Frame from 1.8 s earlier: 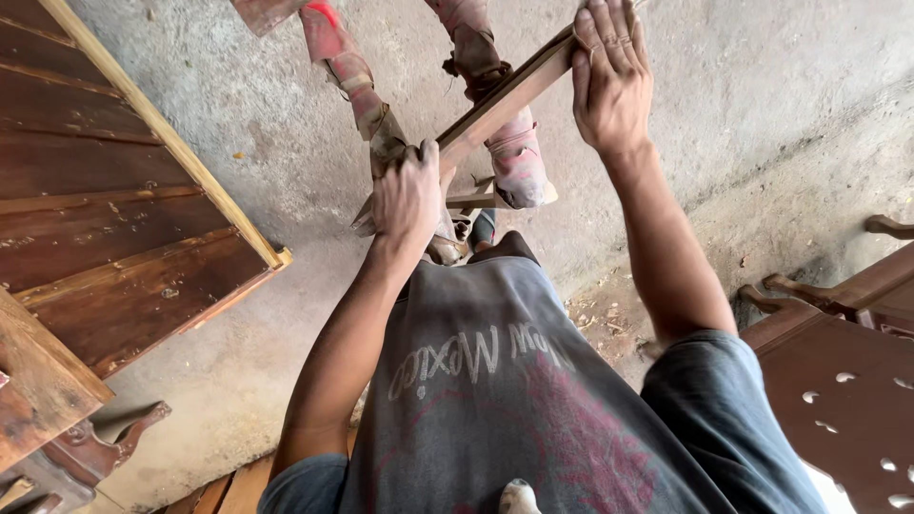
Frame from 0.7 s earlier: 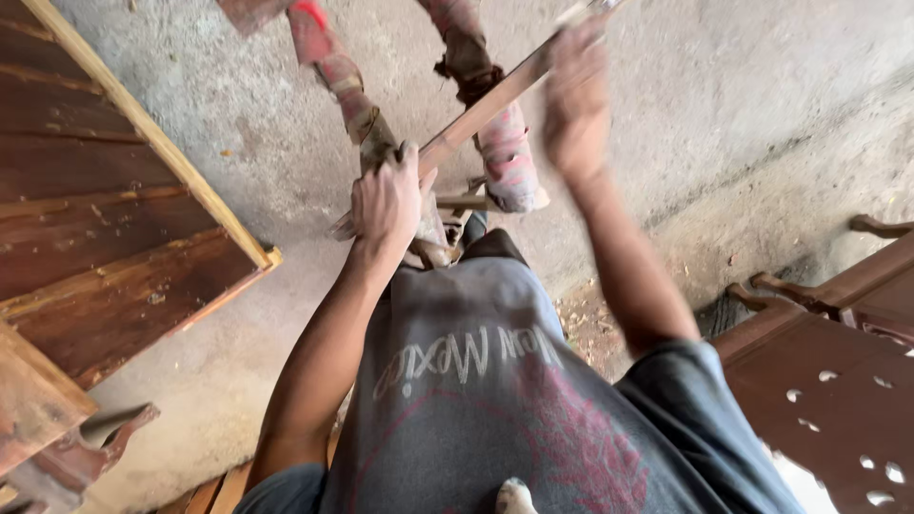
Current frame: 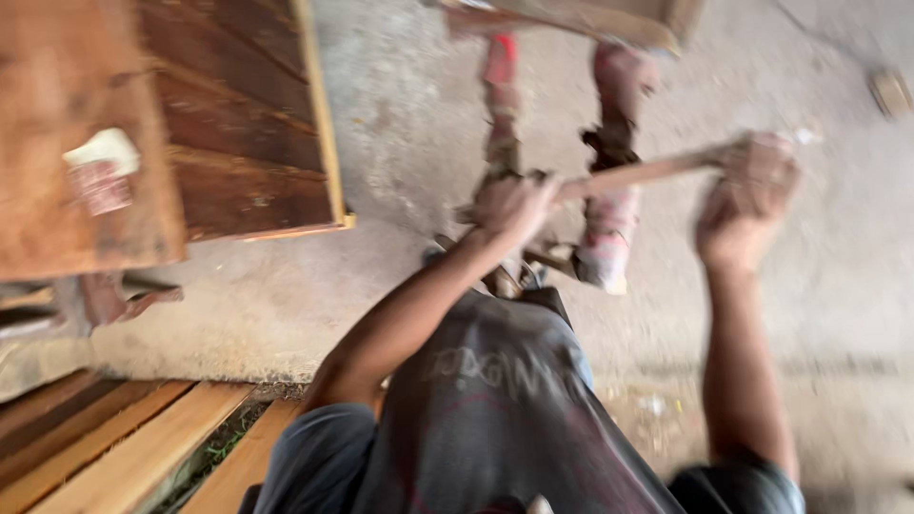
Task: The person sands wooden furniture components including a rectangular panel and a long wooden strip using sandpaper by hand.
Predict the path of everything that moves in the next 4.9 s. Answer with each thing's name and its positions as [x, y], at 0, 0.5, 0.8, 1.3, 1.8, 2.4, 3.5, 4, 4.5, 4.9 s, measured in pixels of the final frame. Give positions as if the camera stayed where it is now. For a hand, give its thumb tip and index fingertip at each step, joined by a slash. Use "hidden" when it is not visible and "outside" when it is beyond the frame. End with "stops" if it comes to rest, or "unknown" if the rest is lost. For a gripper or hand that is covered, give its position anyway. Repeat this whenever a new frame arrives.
reddish-brown framed wooden panel: [636, 174] [633, 172] [616, 170] [622, 166] [617, 168] [620, 172] [620, 177] [615, 180] [628, 169] [638, 184]
folded piece of sandpaper: [757, 150] [698, 166] [561, 182] [513, 195] [487, 199] [524, 185] [499, 195] [472, 207] [724, 217] outside
left hand: [556, 206]/[549, 185] [477, 209]/[461, 187] [475, 203]/[461, 182] [474, 206]/[467, 181] [486, 205]/[473, 179] [483, 212]/[469, 183] [482, 212]/[473, 186] [476, 212]/[473, 193] [476, 210]/[467, 191] [495, 213]/[477, 180]
right hand: [723, 181]/[729, 154] [676, 186]/[683, 152] [549, 214]/[545, 184] [488, 227]/[471, 203] [477, 227]/[471, 200] [520, 221]/[533, 201] [501, 202]/[483, 199] [486, 220]/[472, 206] [542, 221]/[531, 197] outside

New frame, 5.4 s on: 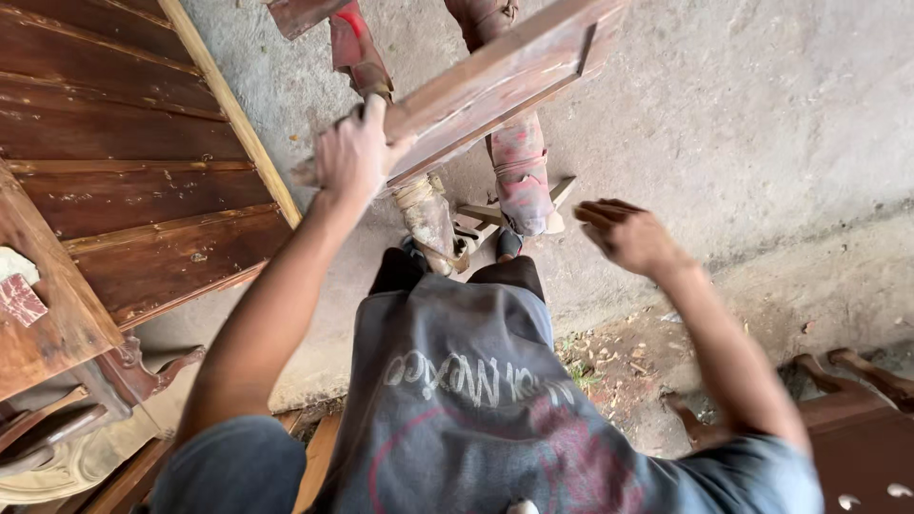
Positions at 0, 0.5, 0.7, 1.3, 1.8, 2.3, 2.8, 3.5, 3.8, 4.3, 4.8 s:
reddish-brown framed wooden panel: [486, 93] [444, 100] [442, 152] [479, 157] [477, 165] [477, 158] [478, 166] [476, 167] [478, 160] [473, 165] [472, 157]
folded piece of sandpaper: [593, 217] [528, 259] [523, 293] [484, 247] [529, 130] [472, 130] [452, 147] [425, 165] [456, 182] [519, 169] [474, 165]
left hand: [407, 134]/[371, 103] [380, 98]/[363, 68] [385, 141]/[379, 118] [440, 124]/[434, 82] [468, 108]/[455, 90] [461, 95]/[459, 79] [462, 99]/[461, 90] [471, 117]/[466, 74] stops
right hand: [583, 218]/[577, 201] [525, 265]/[526, 251] [521, 297]/[526, 283] [495, 263]/[493, 245] [505, 137]/[521, 120] [444, 159]/[459, 134] [467, 167]/[470, 136] [441, 185]/[450, 147] [461, 187]/[488, 169] [495, 194]/[520, 167] [452, 192]/[480, 166]

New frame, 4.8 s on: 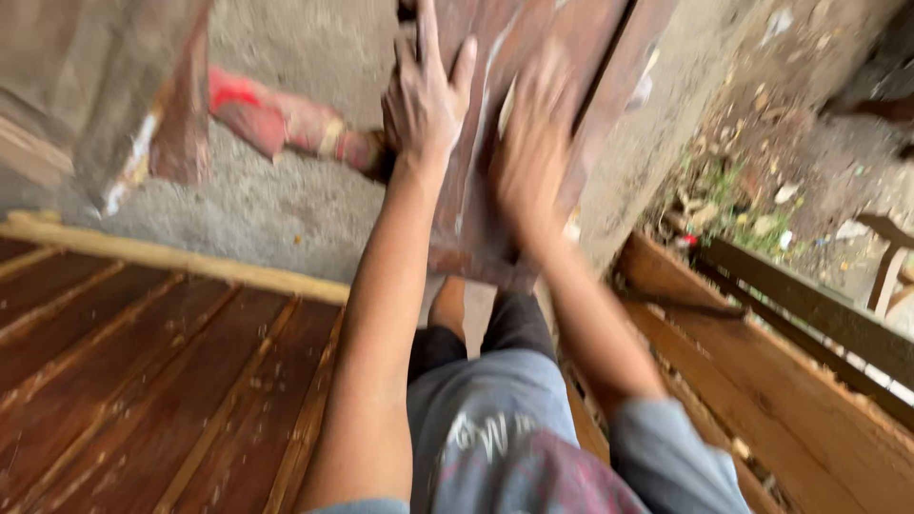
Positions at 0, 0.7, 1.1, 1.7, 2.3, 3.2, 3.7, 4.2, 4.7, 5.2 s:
folded piece of sandpaper: [517, 100] [543, 37] [513, 78] [573, 25] [544, 5] [535, 21] [494, 44] [465, 105] [464, 157] [594, 3]
left hand: [470, 45]/outside [463, 43]/[425, 4] [456, 31]/outside [460, 43]/outside [458, 42]/outside [457, 46]/[417, 2] [455, 44]/outside [436, 37]/outside [444, 37]/outside [479, 47]/outside
right hand: [520, 154]/[526, 94] [538, 74]/[543, 15] [517, 111]/[506, 66] [568, 40]/outside [544, 39]/outside [550, 50]/outside [521, 52]/outside [495, 114]/[467, 70] [506, 145]/[462, 123] [590, 64]/[594, 3]

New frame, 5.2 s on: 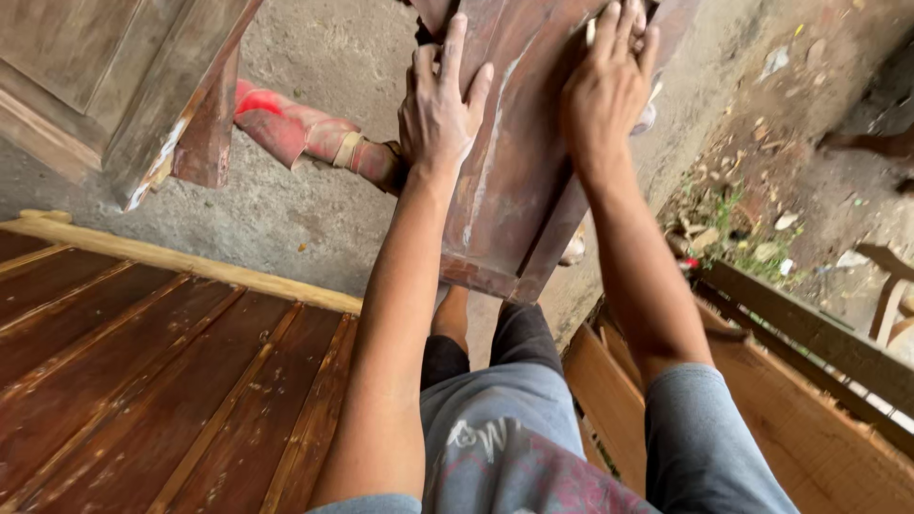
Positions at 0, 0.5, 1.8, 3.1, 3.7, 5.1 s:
reddish-brown framed wooden panel: [531, 117] [521, 112] [506, 116] [506, 125] [507, 129] [514, 114]
folded piece of sandpaper: [600, 31] [551, 117] [588, 18] [556, 39] [583, 32] [476, 97]
left hand: [491, 69]/[455, 14] [480, 65]/[442, 11] [473, 62]/[421, 33] [478, 66]/[426, 45] [479, 66]/[428, 44] [449, 49]/[423, 34]
right hand: [595, 88]/[599, 31] [551, 120]/[558, 78] [578, 5]/outside [569, 35]/[543, 6] [580, 41]/[566, 16] [498, 100]/[477, 66]

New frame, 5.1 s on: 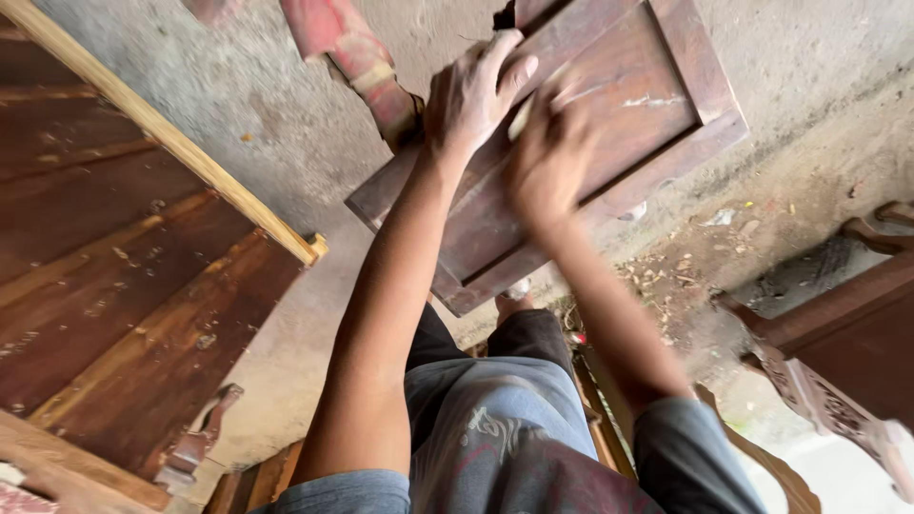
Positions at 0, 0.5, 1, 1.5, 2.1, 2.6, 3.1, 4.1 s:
reddish-brown framed wooden panel: [550, 150] [550, 160] [545, 171] [549, 162] [552, 164] [549, 169] [550, 171] [564, 167]
folded piece of sandpaper: [526, 114] [557, 135] [581, 137] [561, 180] [568, 128] [605, 195] [507, 255] hidden
left hand: [532, 59]/[514, 30] [530, 69]/[516, 34] [546, 92]/[523, 32] [543, 95]/[527, 34] [536, 85]/[518, 37] [551, 123]/[574, 76] [540, 102]/[564, 78] [543, 97]/[575, 73]
right hand: [541, 129]/[543, 89] [548, 176]/[550, 133] [572, 173]/[586, 132] [557, 211]/[586, 174] [559, 159]/[567, 108] [570, 224]/[592, 191] [547, 271]/[548, 232] [680, 146]/[697, 128]

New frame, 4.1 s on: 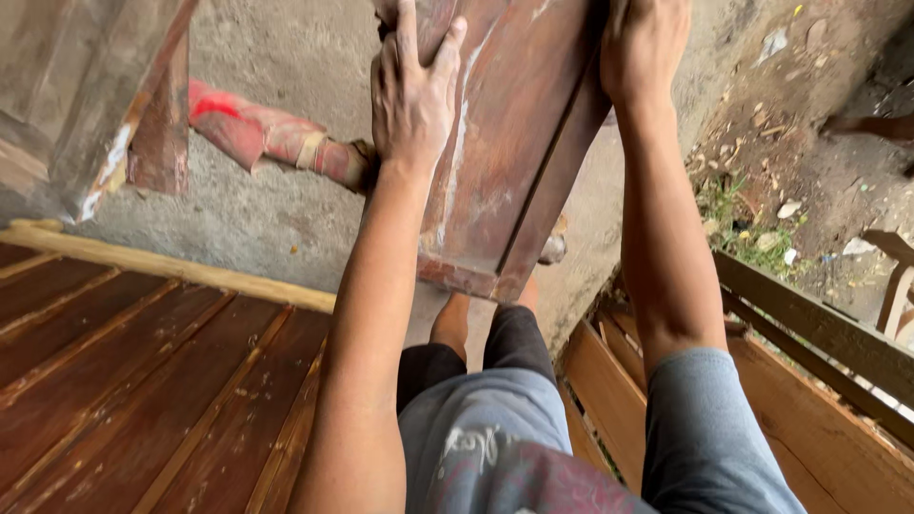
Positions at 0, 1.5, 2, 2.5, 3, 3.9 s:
reddish-brown framed wooden panel: [507, 114] [501, 61] [487, 18] [522, 28] [533, 46] [491, 117]
folded piece of sandpaper: hidden outside outside outside [664, 28] [615, 142]
left hand: [445, 65]/[456, 24] outside outside outside outside [445, 27]/[426, 47]
right hand: [615, 12]/outside outside outside outside [666, 50]/[667, 7] [622, 153]/[617, 121]

